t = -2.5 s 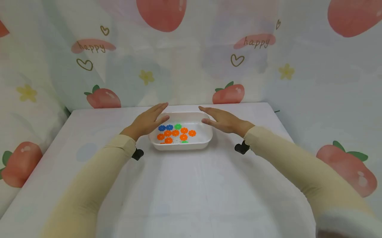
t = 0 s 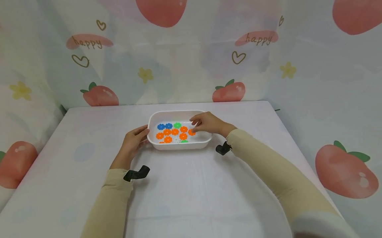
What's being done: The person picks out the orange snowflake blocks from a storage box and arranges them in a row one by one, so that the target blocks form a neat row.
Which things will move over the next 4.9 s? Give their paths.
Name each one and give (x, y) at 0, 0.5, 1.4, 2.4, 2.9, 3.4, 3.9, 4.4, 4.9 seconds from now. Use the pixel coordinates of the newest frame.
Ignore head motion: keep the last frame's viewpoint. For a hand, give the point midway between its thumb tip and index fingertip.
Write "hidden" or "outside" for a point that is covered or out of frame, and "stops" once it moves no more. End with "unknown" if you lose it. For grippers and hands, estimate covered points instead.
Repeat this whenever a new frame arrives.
orange snowflake block: (192, 132) (192, 132) (191, 132) (191, 131) (191, 132) (191, 132) (192, 131) (196, 125) (203, 117)
right hand: (198, 126) (197, 130) (197, 130) (197, 131) (197, 130) (197, 131) (199, 129) (203, 124) (211, 116)

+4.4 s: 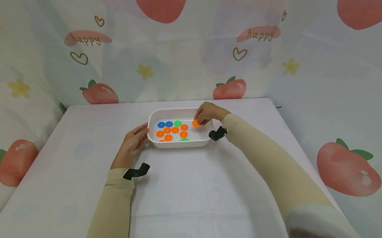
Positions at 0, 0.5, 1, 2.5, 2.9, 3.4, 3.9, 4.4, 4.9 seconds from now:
orange snowflake block: (196, 123) (204, 115) (212, 111) (220, 122) stops
right hand: (204, 122) (211, 113) (219, 109) (228, 120) (228, 120) (228, 117) (215, 116) (206, 123) (197, 127)

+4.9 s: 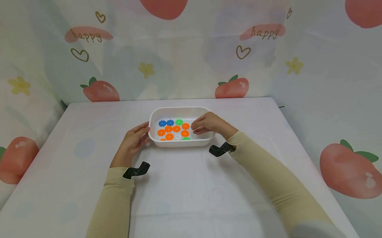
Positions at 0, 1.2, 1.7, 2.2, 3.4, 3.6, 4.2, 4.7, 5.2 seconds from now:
orange snowflake block: (185, 134) (184, 133) (184, 134) (186, 133) (188, 132) (189, 131) (192, 127) (196, 122) (201, 118)
right hand: (199, 127) (192, 132) (192, 134) (193, 133) (196, 130) (197, 130) (200, 126) (204, 121) (209, 116)

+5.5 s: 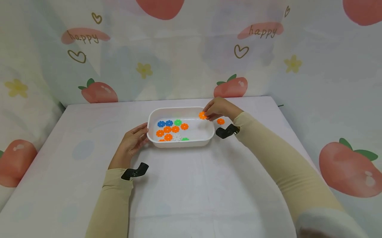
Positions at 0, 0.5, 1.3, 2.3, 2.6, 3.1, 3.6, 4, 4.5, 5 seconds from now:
orange snowflake block: (203, 116) (209, 114) (219, 114) (228, 120) stops
right hand: (211, 114) (217, 113) (227, 113) (237, 117) (238, 118) (238, 118) (237, 119) (238, 118) (227, 109) (210, 114)

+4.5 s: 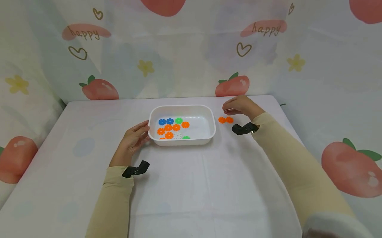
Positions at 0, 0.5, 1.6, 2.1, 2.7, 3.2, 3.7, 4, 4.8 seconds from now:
right hand: (229, 108) (212, 112) (196, 121) (195, 123) (194, 123) (193, 125) (193, 125) stops

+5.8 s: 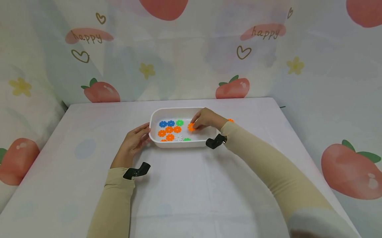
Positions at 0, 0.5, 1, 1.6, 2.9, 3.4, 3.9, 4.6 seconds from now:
orange snowflake block: (192, 128) (197, 122) (202, 116) (206, 113) (223, 111) (228, 114) (232, 116) (237, 120)
right hand: (200, 126) (204, 121) (210, 115) (214, 112) (230, 111) (235, 112) (240, 115) (244, 117)

